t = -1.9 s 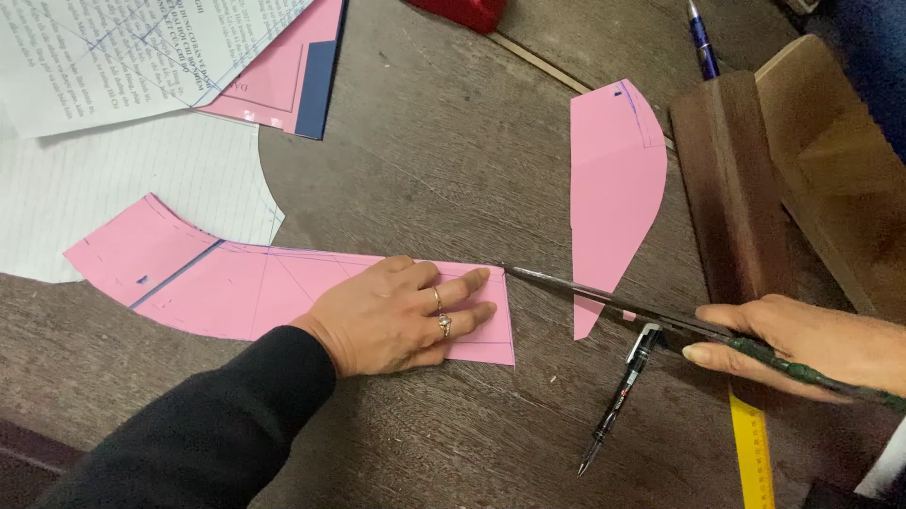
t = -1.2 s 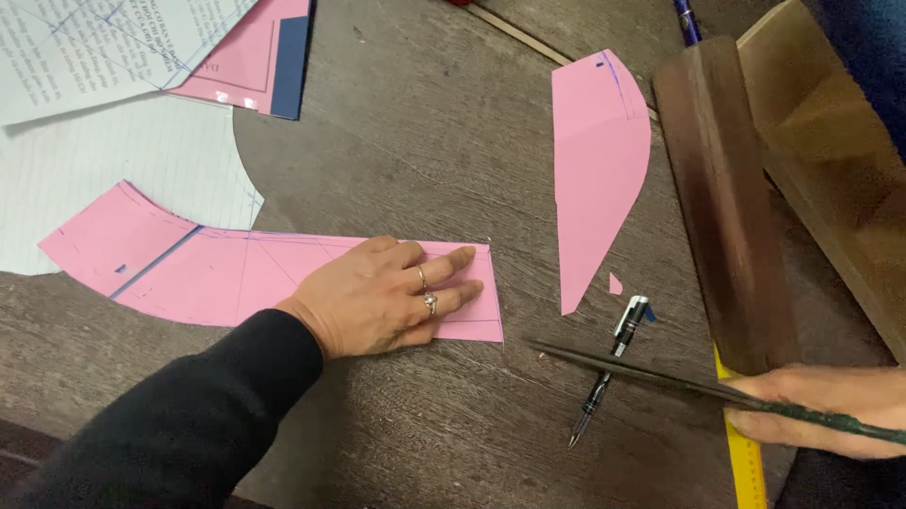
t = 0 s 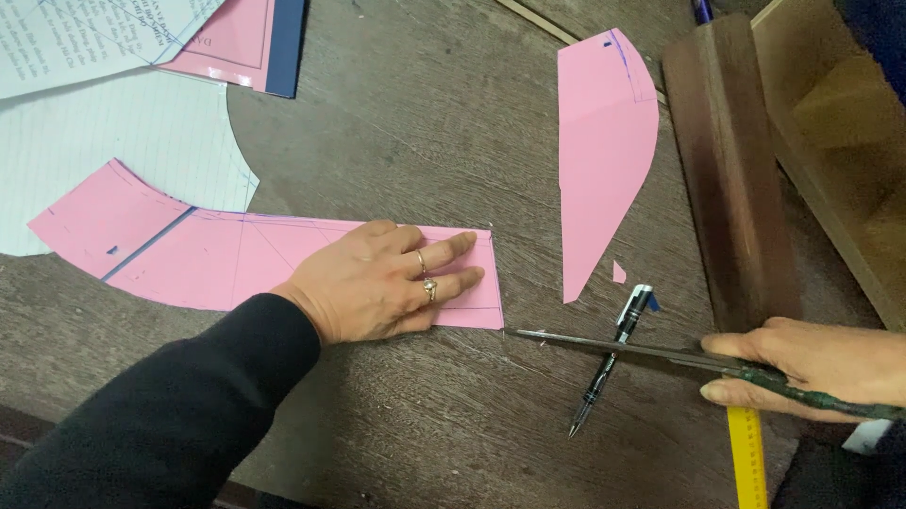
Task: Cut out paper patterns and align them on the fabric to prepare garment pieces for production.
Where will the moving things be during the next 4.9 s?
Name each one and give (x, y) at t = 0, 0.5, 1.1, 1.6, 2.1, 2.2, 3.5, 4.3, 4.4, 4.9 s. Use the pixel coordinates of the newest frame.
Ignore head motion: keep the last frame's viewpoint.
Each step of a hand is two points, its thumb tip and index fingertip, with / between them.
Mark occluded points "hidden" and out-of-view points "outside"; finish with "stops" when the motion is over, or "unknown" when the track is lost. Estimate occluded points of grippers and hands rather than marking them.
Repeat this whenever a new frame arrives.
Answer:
large green-handled scissors: (722, 366) (717, 367) (768, 383) (751, 399) (759, 405) stops
tiny dark blue paper scrap: (654, 303) (654, 303) (654, 303) (654, 303) (654, 303) (654, 303) hidden (572, 215) (570, 215) hidden
left hand: (443, 319)/(474, 276) (446, 319)/(476, 275) (439, 315)/(474, 273) (590, 290)/(607, 264) (601, 264)/(597, 241) (606, 262)/(602, 243) (562, 201)/(555, 162) (544, 183)/(539, 181) (542, 183)/(541, 182) (582, 211)/(559, 179)
right hand: (706, 391)/(755, 383) (708, 396)/(756, 373) (718, 422)/(746, 423) (711, 427)/(760, 422) (681, 353)/(687, 336) (648, 316)/(668, 301) (634, 245)/(641, 239) (585, 209)/(585, 209) (585, 213)/(586, 210) (596, 215)/(584, 206)

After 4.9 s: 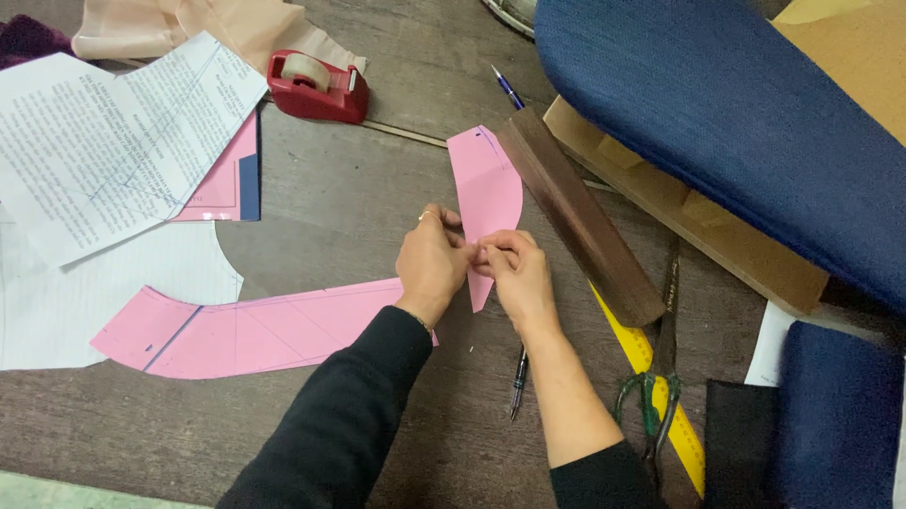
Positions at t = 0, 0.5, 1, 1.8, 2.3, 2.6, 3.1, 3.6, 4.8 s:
leaf-shaped pink paper offcut: (486, 202) (428, 234) (394, 342) (322, 363) (325, 362) (275, 367) outside outside outside
left hand: (476, 247)/(455, 229) (419, 275)/(416, 269) (393, 381)/(397, 361) (328, 411)/(332, 382) (329, 407)/(335, 375) (304, 412)/(314, 379) (26, 418)/(45, 370) outside outside
right hand: (487, 247)/(479, 243) (479, 357)/(486, 348) (487, 351)/(491, 350) (501, 357)/(499, 347) (465, 365)/(461, 357) (292, 402)/(287, 397) (81, 348)/(114, 377) outside outside

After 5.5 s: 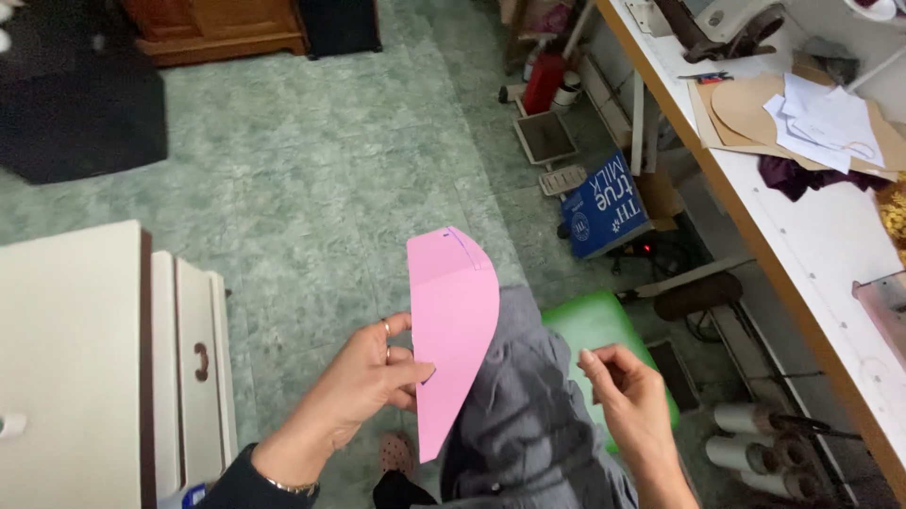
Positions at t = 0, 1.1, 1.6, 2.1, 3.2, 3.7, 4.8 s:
leaf-shaped pink paper offcut: (452, 325) (609, 139) (621, 191) hidden hidden hidden hidden
left hand: (434, 368)/(426, 317) (589, 135)/(595, 142) (609, 185)/(610, 192) (630, 181)/(624, 193) (600, 366)/(601, 377) outside outside
right hand: (584, 353)/(582, 375) (572, 234)/(565, 244) (631, 187)/(624, 189) (625, 181)/(616, 182) (333, 456)/(347, 463) outside unknown

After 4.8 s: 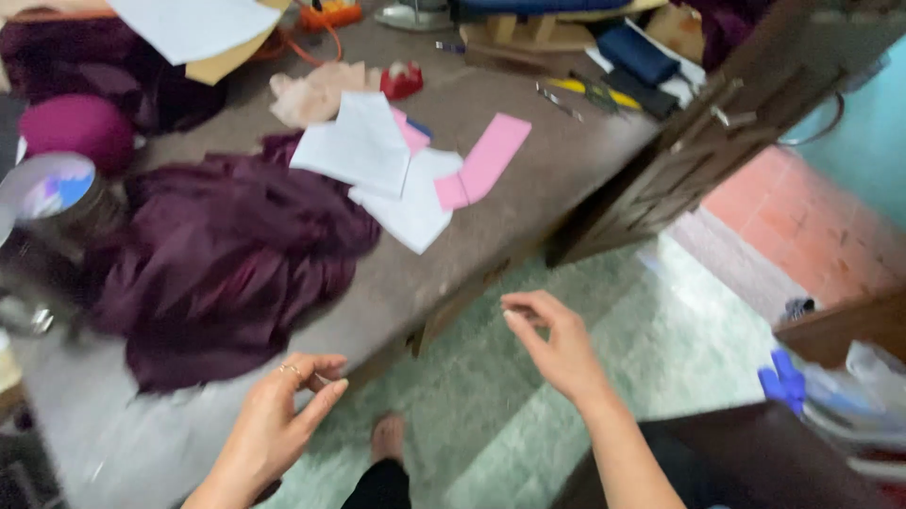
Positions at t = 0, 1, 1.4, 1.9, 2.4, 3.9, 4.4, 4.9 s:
long curved pink collar pattern: (484, 160) (518, 97) (522, 98) (532, 63) (494, 63) (482, 59) (483, 65) (487, 41)
left hand: (341, 388)/(344, 367) (449, 210)/(417, 205) (441, 199)/(429, 205) (454, 131)/(453, 146) (488, 106)/(487, 112) (448, 110)/(472, 114) (452, 112)/(472, 122) (468, 90)/(460, 103)
right hand: (511, 314)/(500, 303) (497, 191)/(478, 178) (522, 151)/(512, 123) (516, 126)/(504, 122) (460, 73)/(452, 73) (497, 110)/(489, 123) (497, 113)/(491, 125) (496, 120)/(489, 130)

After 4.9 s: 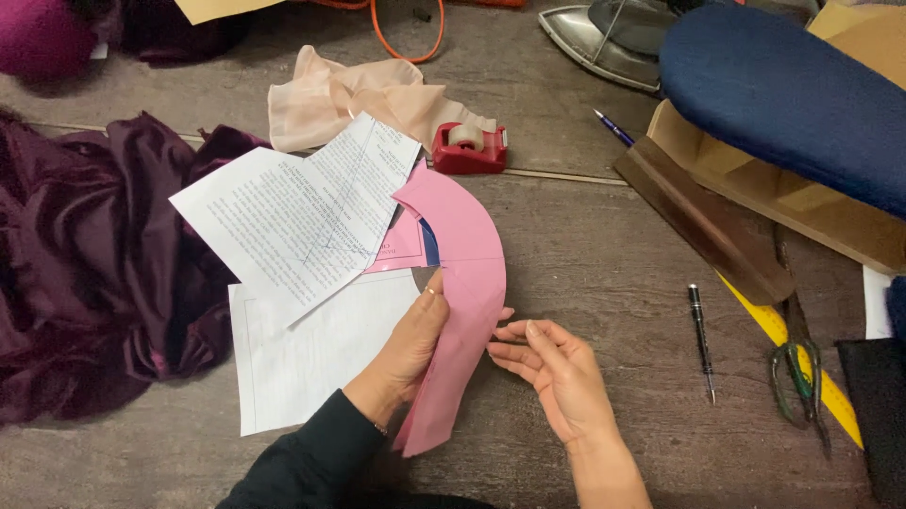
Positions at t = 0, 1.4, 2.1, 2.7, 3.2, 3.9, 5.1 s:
long curved pink collar pattern: (471, 294) (491, 268) (492, 263) (489, 262) (485, 258) (477, 276) (270, 123)
left hand: (442, 299)/(480, 266) (402, 286)/(400, 246) (489, 302)/(499, 264) (335, 312)/(330, 289) (328, 327)/(333, 333) (430, 311)/(440, 282) (146, 67)/(154, 40)
right hand: (527, 327)/(508, 329) (612, 292)/(617, 277) (496, 294)/(503, 258) (608, 362)/(638, 330) (604, 352)/(606, 336) (491, 273)/(479, 257) (475, 151)/(493, 103)

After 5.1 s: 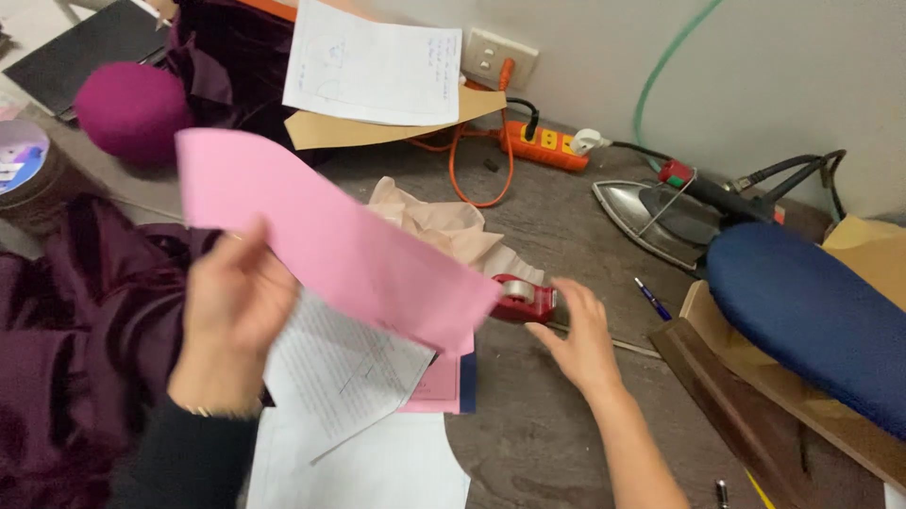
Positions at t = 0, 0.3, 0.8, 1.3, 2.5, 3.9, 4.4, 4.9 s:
long curved pink collar pattern: (333, 240) (294, 192) (317, 195) (317, 195) (317, 195) (317, 195) hidden hidden
red tape dispenser: (522, 300) (510, 296) (548, 203) (548, 209) (548, 209) hidden hidden hidden
pink folder cutout with blue edge: (444, 385) (444, 385) (444, 385) (444, 385) (545, 402) outside hidden hidden
left hand: (255, 219)/(268, 193) (224, 187)/(244, 191) (302, 313)/(308, 301) (300, 411)/(309, 401) (380, 450)/(358, 424) outside unknown
right hand: (530, 321)/(553, 279) (505, 323)/(514, 285) (537, 221)/(563, 192) (542, 289)/(543, 281) (572, 409)/(575, 406) outside unknown

